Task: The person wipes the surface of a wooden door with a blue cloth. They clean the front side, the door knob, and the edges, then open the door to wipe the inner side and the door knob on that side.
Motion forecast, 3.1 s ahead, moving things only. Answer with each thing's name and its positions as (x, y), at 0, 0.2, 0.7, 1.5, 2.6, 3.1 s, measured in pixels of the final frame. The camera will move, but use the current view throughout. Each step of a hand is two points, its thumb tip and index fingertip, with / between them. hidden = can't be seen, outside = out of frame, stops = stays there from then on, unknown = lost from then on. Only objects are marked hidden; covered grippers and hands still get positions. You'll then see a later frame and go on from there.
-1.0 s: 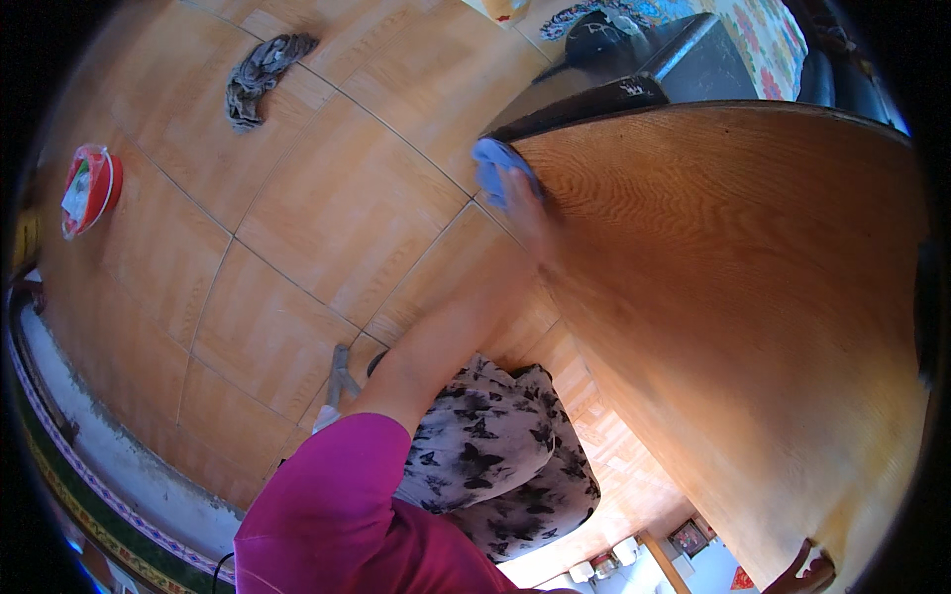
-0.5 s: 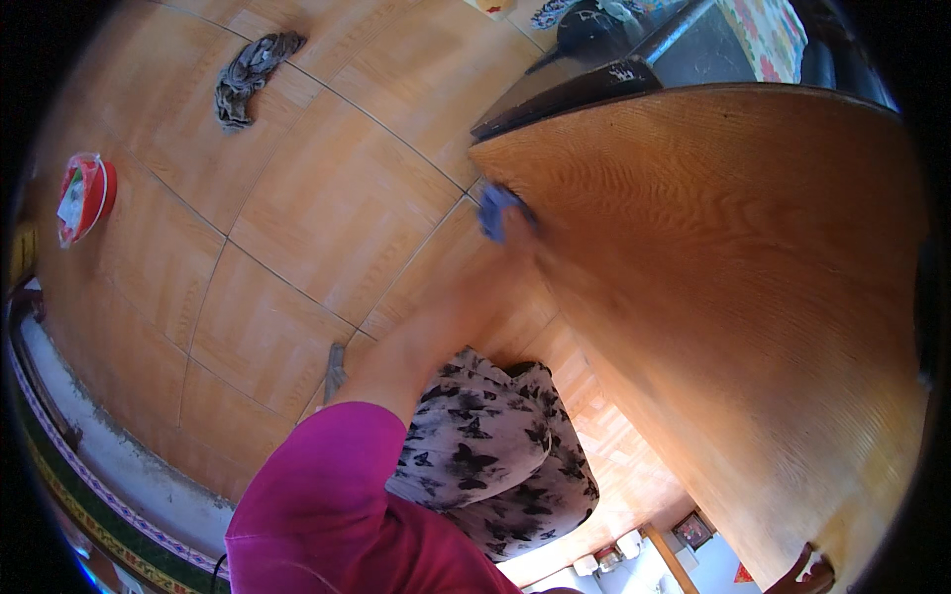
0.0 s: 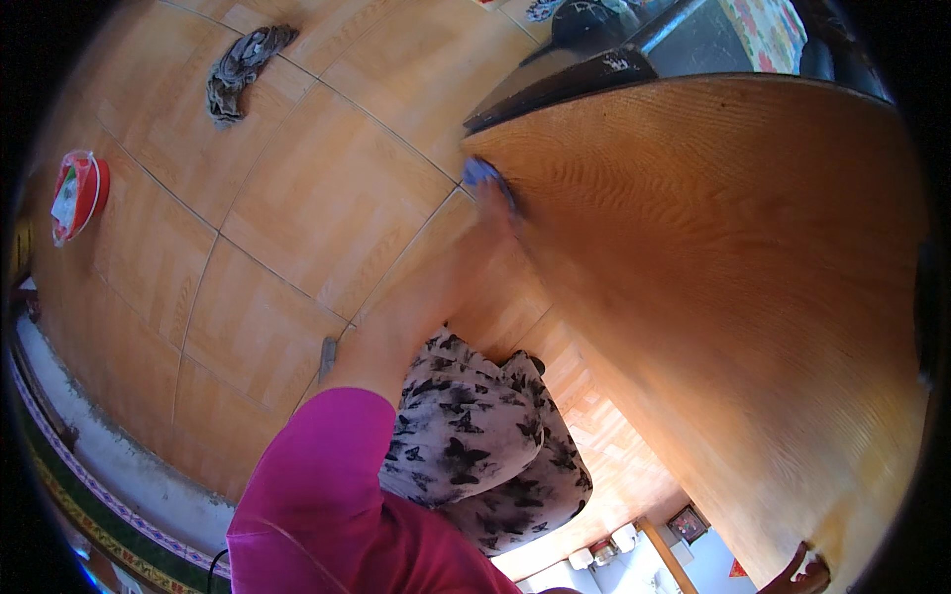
blue cloth: (486, 180) (473, 177) (545, 290) (497, 190) (611, 440) (641, 459)
left hand: (491, 182)/(497, 180) (462, 153)/(465, 152) (536, 269)/(544, 267) (506, 186)/(515, 182) (632, 424)/(679, 405) (490, 442)/(511, 431)
right hand: (804, 538)/(815, 561) (799, 544)/(808, 566) (797, 541)/(810, 563) (800, 551)/(805, 565) (716, 492)/(754, 501) (653, 473)/(651, 443)

